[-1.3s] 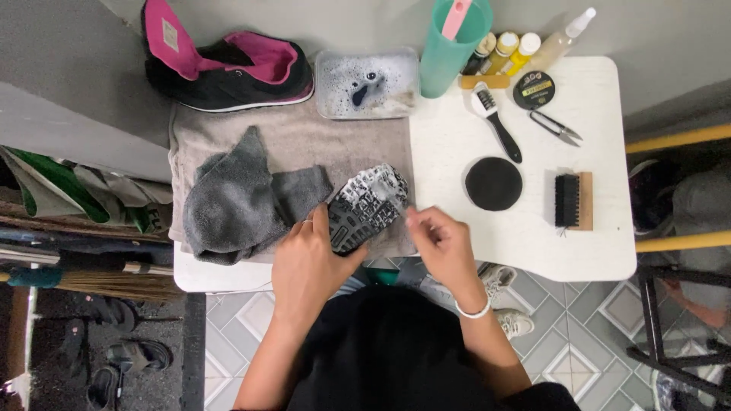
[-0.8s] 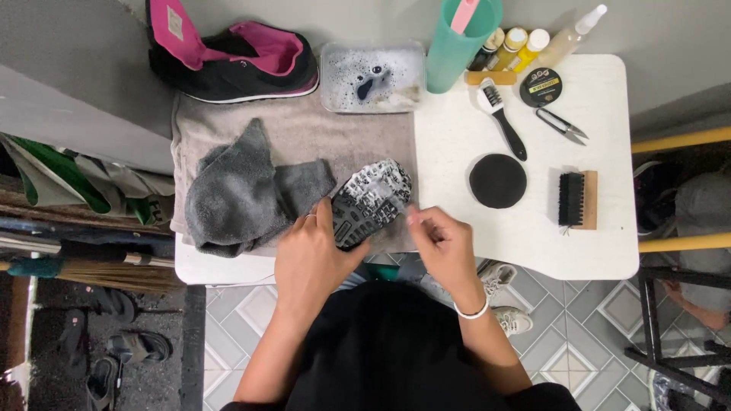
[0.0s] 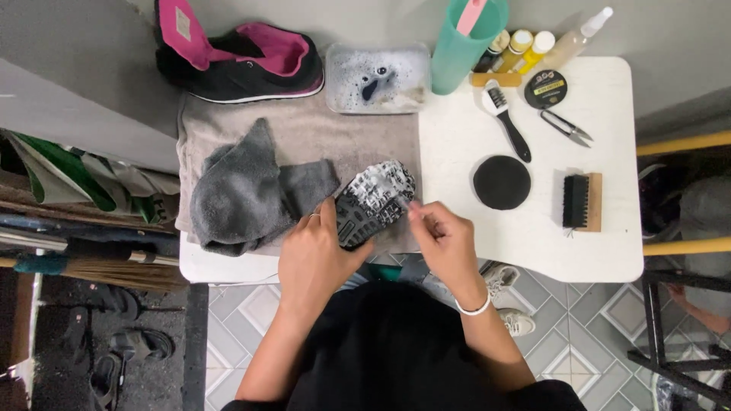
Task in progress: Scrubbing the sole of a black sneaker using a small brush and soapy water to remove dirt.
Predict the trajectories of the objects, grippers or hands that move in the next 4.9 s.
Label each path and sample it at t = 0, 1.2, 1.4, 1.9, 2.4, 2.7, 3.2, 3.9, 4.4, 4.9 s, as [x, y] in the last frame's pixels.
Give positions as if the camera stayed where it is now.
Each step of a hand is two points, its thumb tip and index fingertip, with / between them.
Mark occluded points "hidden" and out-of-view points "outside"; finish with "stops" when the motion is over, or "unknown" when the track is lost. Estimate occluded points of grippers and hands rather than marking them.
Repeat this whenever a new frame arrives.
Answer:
small clear toothbrush: [407, 204] [413, 215] [413, 218] [411, 203] [415, 184] [411, 187] [421, 211] [418, 226] [418, 224] [430, 211]
right hand: [412, 213]/[409, 220] [423, 229]/[418, 234] [419, 232]/[418, 235] [419, 218]/[415, 218] [420, 198]/[415, 200] [417, 200]/[414, 203] [428, 224]/[425, 231] [427, 243]/[425, 250] [422, 239]/[422, 241] [439, 226]/[435, 226]

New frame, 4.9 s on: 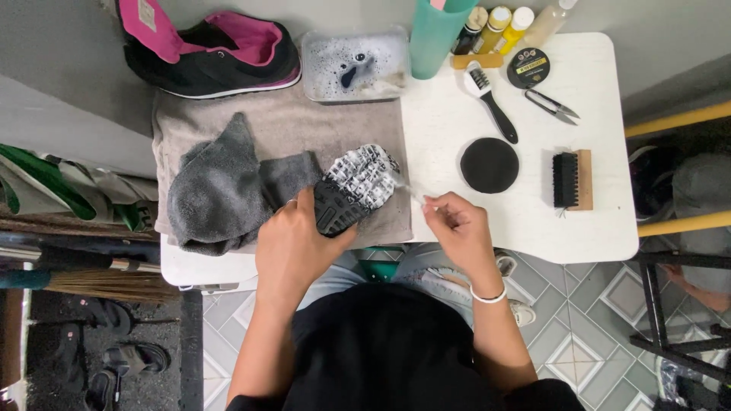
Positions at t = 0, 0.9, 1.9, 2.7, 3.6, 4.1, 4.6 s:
small clear toothbrush: [418, 195] [418, 188] [403, 186] [395, 170] [380, 162] [377, 180] [372, 184]
right hand: [427, 210]/[424, 211] [429, 204]/[426, 201] [412, 199]/[413, 195] [402, 181]/[401, 178] [395, 173]/[395, 171] [385, 195]/[385, 193] [376, 196]/[382, 208]

